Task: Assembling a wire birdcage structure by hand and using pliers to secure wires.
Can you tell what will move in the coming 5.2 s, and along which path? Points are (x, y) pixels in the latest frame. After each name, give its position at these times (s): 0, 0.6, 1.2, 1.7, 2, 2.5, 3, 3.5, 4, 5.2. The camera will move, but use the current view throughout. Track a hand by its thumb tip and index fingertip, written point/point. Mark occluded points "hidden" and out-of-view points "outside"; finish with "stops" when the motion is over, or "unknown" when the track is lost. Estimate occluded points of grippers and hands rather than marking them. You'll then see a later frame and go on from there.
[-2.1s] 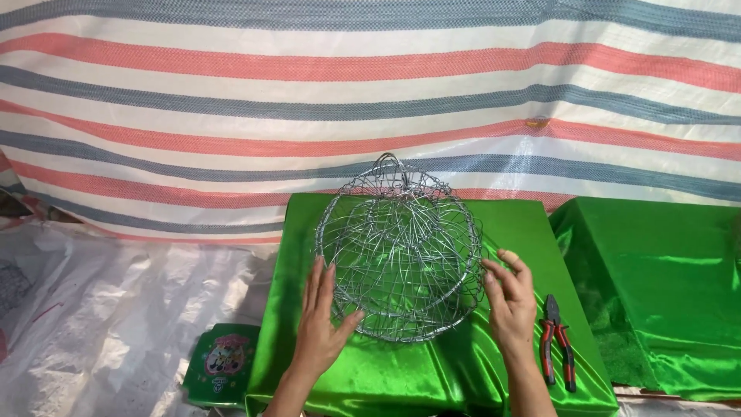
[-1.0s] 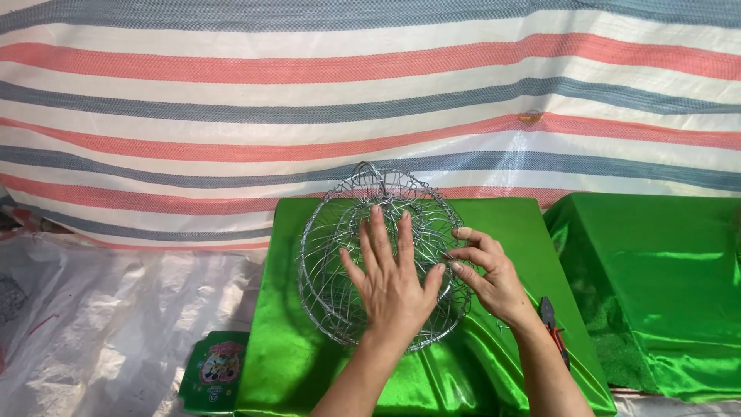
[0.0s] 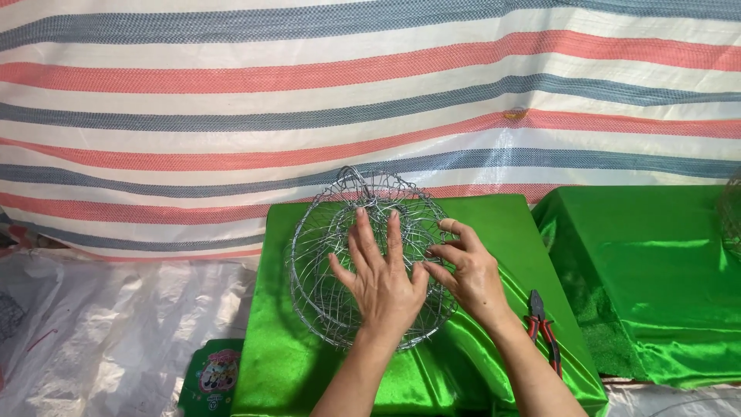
red and black handled pliers: (541, 328) (541, 328) (541, 328) (541, 328) (541, 328) (541, 328) (541, 328) (541, 328) (540, 315) (583, 347)
left hand: (413, 268)/(394, 213) (420, 257)/(390, 212) (307, 269)/(284, 241) (362, 309)/(330, 262) (383, 315)/(345, 270) (377, 307)/(345, 269) (374, 308)/(344, 267) (372, 306)/(343, 264) (380, 331)/(349, 299) (379, 326)/(360, 307)
right hand: (425, 265)/(429, 254) (450, 271)/(452, 259) (455, 295)/(482, 261) (411, 340)/(419, 320) (387, 357)/(394, 336) (389, 354)/(397, 330) (379, 352)/(376, 332) (391, 348)/(389, 326) (524, 329)/(530, 318) (600, 374)/(580, 354)

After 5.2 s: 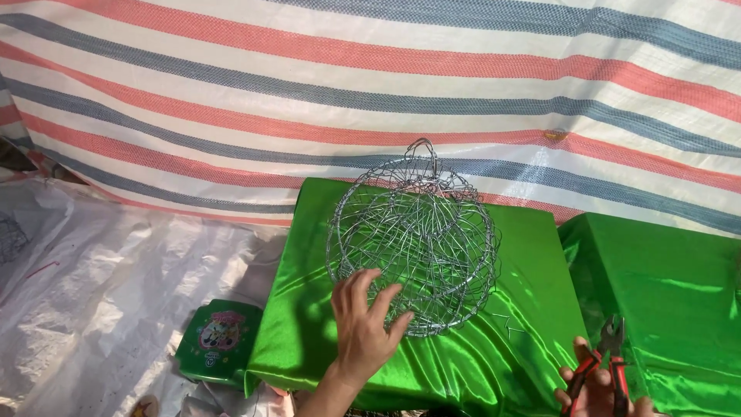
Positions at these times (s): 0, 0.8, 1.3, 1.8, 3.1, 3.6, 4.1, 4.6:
red and black handled pliers: (602, 365) (446, 379) (452, 370) (434, 360) (439, 347) (433, 345) (436, 339) (441, 340)
left hand: (412, 310)/(396, 288) (384, 307)/(375, 280) (394, 324)/(392, 310) (393, 324)/(390, 308) (411, 320)/(413, 314) (411, 323)/(403, 297) (413, 321)/(399, 290) (411, 318)/(391, 286)
right hand: (619, 391)/(599, 371) (437, 398)/(427, 378) (442, 415)/(435, 374) (438, 405)/(425, 365) (448, 395)/(433, 357) (444, 386)/(425, 355) (448, 386)/(431, 359) (464, 378)/(441, 363)

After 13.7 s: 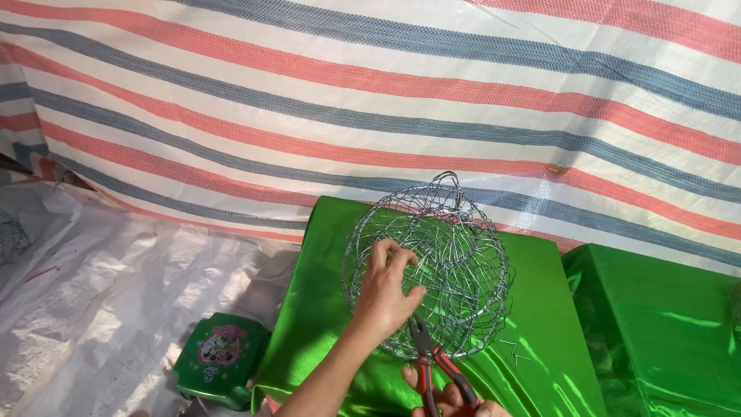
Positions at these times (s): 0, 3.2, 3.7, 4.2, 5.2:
silver wire birdcage with hook: (426, 270) (423, 274) (425, 271) (425, 271) (445, 249)
red and black handled pliers: (432, 365) hidden (540, 372) (533, 352) (545, 357)
left hand: (423, 288)/(414, 267) (389, 332)/(381, 305) unknown

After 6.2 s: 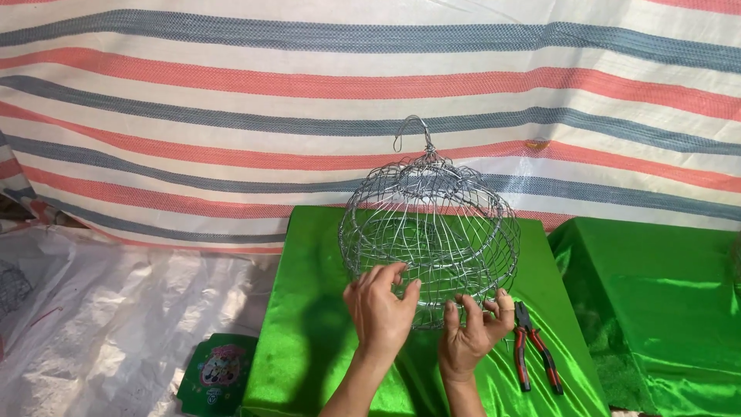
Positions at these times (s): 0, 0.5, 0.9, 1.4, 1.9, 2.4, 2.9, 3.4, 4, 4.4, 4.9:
silver wire birdcage with hook: (427, 243) (428, 242) (426, 244) (424, 244) (422, 243) (419, 250) (417, 257) stops
left hand: (417, 282)/(405, 266) (414, 279)/(402, 262) (412, 282)/(400, 266) (411, 285)/(399, 268) (405, 284)/(395, 269) (396, 303)/(387, 285) (427, 343)/(401, 308) (436, 341)/(415, 295) (445, 339)/(416, 312) (442, 342)/(418, 310) (445, 334)/(414, 314)
right hand: (452, 303)/(457, 297) (472, 321)/(486, 308) (452, 311)/(478, 304) (461, 304)/(463, 304) (459, 305)/(460, 305) (479, 327)/(481, 318) (452, 343)/(458, 329) (436, 337)/(440, 324) (452, 323)/(452, 308) (439, 327)/(442, 308) (425, 302)/(447, 298)

